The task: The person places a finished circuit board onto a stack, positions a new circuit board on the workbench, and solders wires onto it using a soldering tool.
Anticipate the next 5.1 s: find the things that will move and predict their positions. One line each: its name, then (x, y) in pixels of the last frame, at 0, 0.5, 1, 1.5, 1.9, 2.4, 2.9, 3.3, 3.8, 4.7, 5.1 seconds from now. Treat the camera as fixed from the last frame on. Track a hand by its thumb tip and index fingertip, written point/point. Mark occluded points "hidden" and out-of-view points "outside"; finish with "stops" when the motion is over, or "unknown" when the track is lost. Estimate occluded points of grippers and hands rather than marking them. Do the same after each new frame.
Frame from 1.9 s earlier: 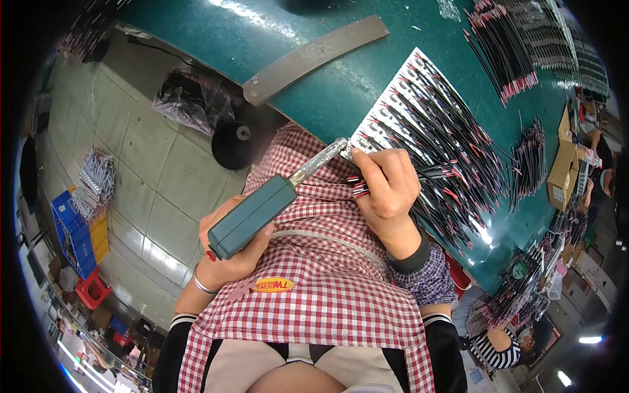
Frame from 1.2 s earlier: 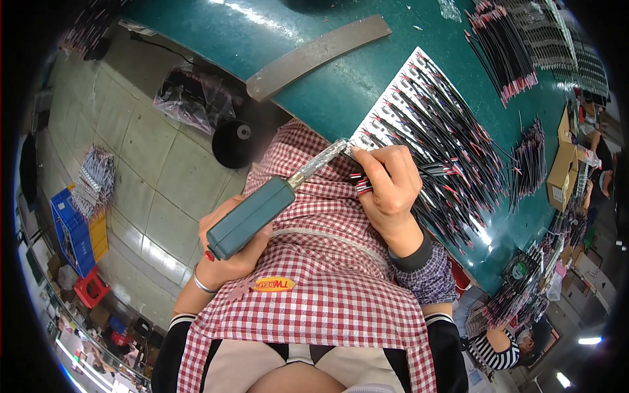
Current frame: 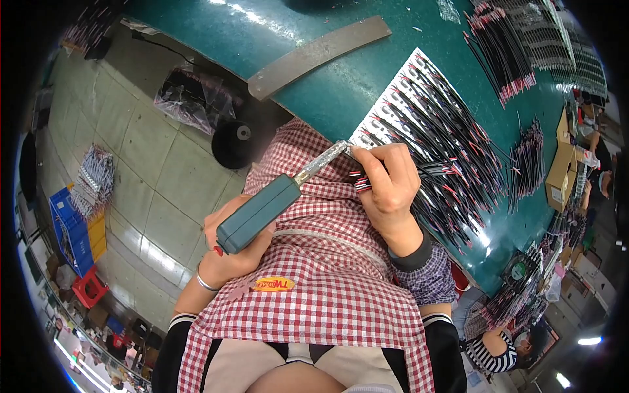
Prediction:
green soldering gun: (264, 209) (237, 204) (223, 176) (213, 142) (147, 175) (132, 227) (142, 164) (215, 108) (257, 91) (264, 110) (256, 101)
circuit board covered with wires: (428, 137) (428, 137) (428, 137) (413, 147) (356, 168) hidden hidden hidden hidden hidden hidden
white circuit board panel: hidden hidden (540, 7) (540, 7) (540, 7) (540, 7) (540, 7) (542, 4) (447, 137) (374, 100) (379, 109)
flat brown metal bar: (316, 52) (316, 52) (316, 52) (316, 52) (316, 52) (316, 52) (316, 52) (316, 52) (316, 52) (343, 57) (362, 59)
bunch of red-tipped black wires: (403, 175) (402, 172) (503, 43) (496, 56) stops
left hand: (268, 227)/(267, 213) (262, 226)/(258, 213) (249, 196)/(237, 168) (238, 155)/(225, 134) (175, 171)/(159, 160) (148, 212)/(135, 211) (169, 154)/(152, 148) (245, 112)/(227, 91) (259, 95)/(253, 73) (284, 114)/(275, 93) (272, 109)/(263, 90)
right hand: (371, 172)/(360, 147) (371, 168)/(361, 146) (493, 60)/(514, 35) (425, 132)/(443, 85) (406, 157)/(411, 85) unknown

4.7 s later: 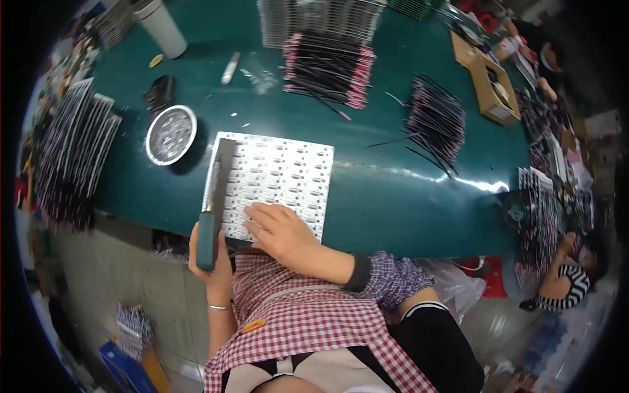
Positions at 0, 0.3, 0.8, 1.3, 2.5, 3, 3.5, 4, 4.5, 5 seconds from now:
green soldering gun: (207, 236) (204, 231) (197, 230) (200, 230) (94, 333) (218, 201) (267, 207) (290, 211) (296, 213) (289, 218)
bunch of blue-and-red-tipped black wires: (429, 149) (429, 149) (436, 145) (437, 140) (426, 148) (386, 147) (354, 144) stops
left hand: (221, 232)/(208, 222) (217, 230)/(204, 221) (217, 235)/(212, 226) (222, 231)/(210, 226) (74, 326)/(56, 307) (256, 232)/(234, 201) (286, 227)/(275, 211) (297, 227)/(291, 213) (297, 228)/(293, 214) (293, 234)/(292, 222)
right hand: (262, 242)/(254, 219) (426, 162)/(435, 142) (433, 161)/(430, 152) (431, 145)/(430, 140) (418, 159)/(426, 150) (381, 166)/(380, 163) (371, 180)/(353, 159) (368, 181)/(353, 162) (367, 183)/(353, 164) (361, 178)/(353, 164)

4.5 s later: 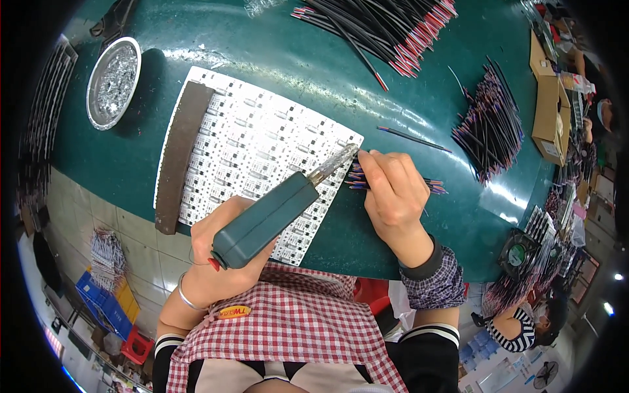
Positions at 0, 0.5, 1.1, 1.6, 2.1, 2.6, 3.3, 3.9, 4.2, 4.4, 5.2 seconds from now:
green soldering gun: (271, 214) (261, 217) (253, 227) (250, 229) (263, 230) (257, 234) (229, 239) (247, 241) (254, 245) (256, 248) (254, 252)
bunch of blue-and-red-tipped black wires: (394, 181) (395, 179) (396, 179) (390, 197) (389, 197) (389, 196) (392, 203) (380, 214) stops
left hand: (271, 234)/(266, 218) (264, 238)/(264, 225) (264, 244)/(262, 231) (258, 252)/(256, 231) (261, 249)/(257, 232) (258, 252)/(258, 240) (251, 262)/(248, 246) (260, 260)/(255, 245) (261, 260)/(258, 248) (260, 259)/(257, 250) (256, 263)/(255, 252)
right hand: (378, 178)/(367, 152) (372, 171)/(368, 152) (368, 175)/(367, 156) (370, 195)/(361, 166) (365, 191)/(359, 168) (368, 190)/(359, 170) (368, 195)/(362, 171) (363, 207)/(353, 182) (361, 204)/(353, 184) stops

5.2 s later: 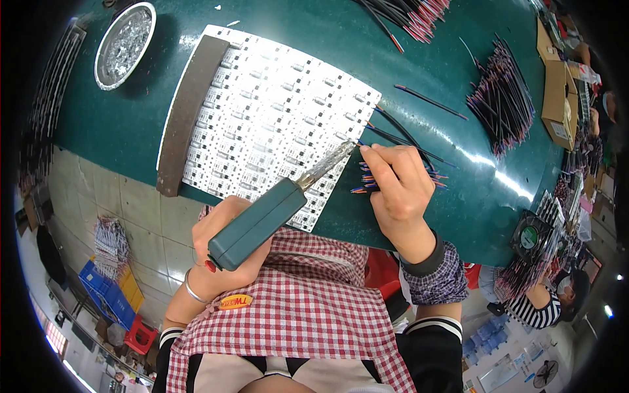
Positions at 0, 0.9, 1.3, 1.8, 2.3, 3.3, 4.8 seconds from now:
green soldering gun: (263, 218) (247, 226) (259, 230) (246, 234) (259, 230) (255, 233) (249, 241)
bunch of blue-and-red-tipped black wires: (399, 179) (388, 196) (387, 194) (388, 194) (387, 194) (389, 195) (379, 207)
left hand: (265, 232)/(265, 218) (260, 242)/(257, 225) (259, 241)/(258, 228) (253, 241)/(254, 231) (255, 241)/(257, 228) (258, 243)/(256, 223) (254, 249)/(252, 238)
right hand: (374, 171)/(368, 148) (367, 188)/(358, 155) (371, 192)/(359, 162) (370, 190)/(359, 161) (369, 190)/(358, 160) (363, 183)/(356, 164) (361, 203)/(349, 174)

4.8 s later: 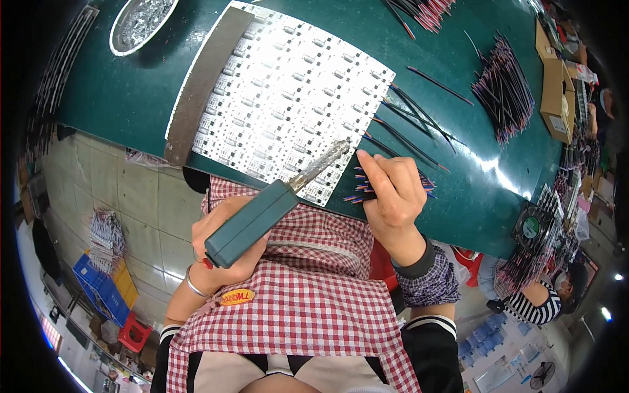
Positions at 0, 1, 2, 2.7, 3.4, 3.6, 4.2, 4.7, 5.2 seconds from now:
green soldering gun: (258, 218) (260, 220) (242, 225) (241, 226) (259, 228) (250, 231) (256, 230) (235, 234) (249, 236)
bunch of blue-and-red-tipped black wires: (391, 186) (395, 184) (389, 188) (385, 192) (383, 194) (383, 193) (385, 193) (389, 196) (377, 207)
left hand: (262, 228)/(262, 214) (260, 231)/(262, 217) (255, 236)/(253, 218) (254, 237)/(250, 221) (257, 237)/(256, 223) (252, 239)/(254, 227) (255, 240)/(256, 228) (250, 241)/(247, 229) (254, 245)/(253, 234)
right hand: (372, 183)/(363, 151) (377, 179)/(366, 151) (368, 168)/(365, 133) (369, 186)/(359, 155) (364, 185)/(356, 164) (366, 185)/(358, 163) (361, 185)/(356, 166) (366, 186)/(365, 153) (359, 198)/(348, 175)

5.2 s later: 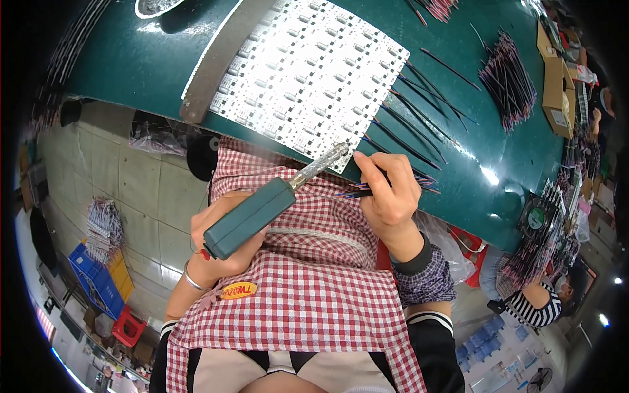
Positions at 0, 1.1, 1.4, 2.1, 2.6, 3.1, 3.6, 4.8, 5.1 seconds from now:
green soldering gun: (255, 213) (261, 219) (246, 222) (261, 217) (246, 218) (241, 218) (242, 219) (246, 218) (255, 218)

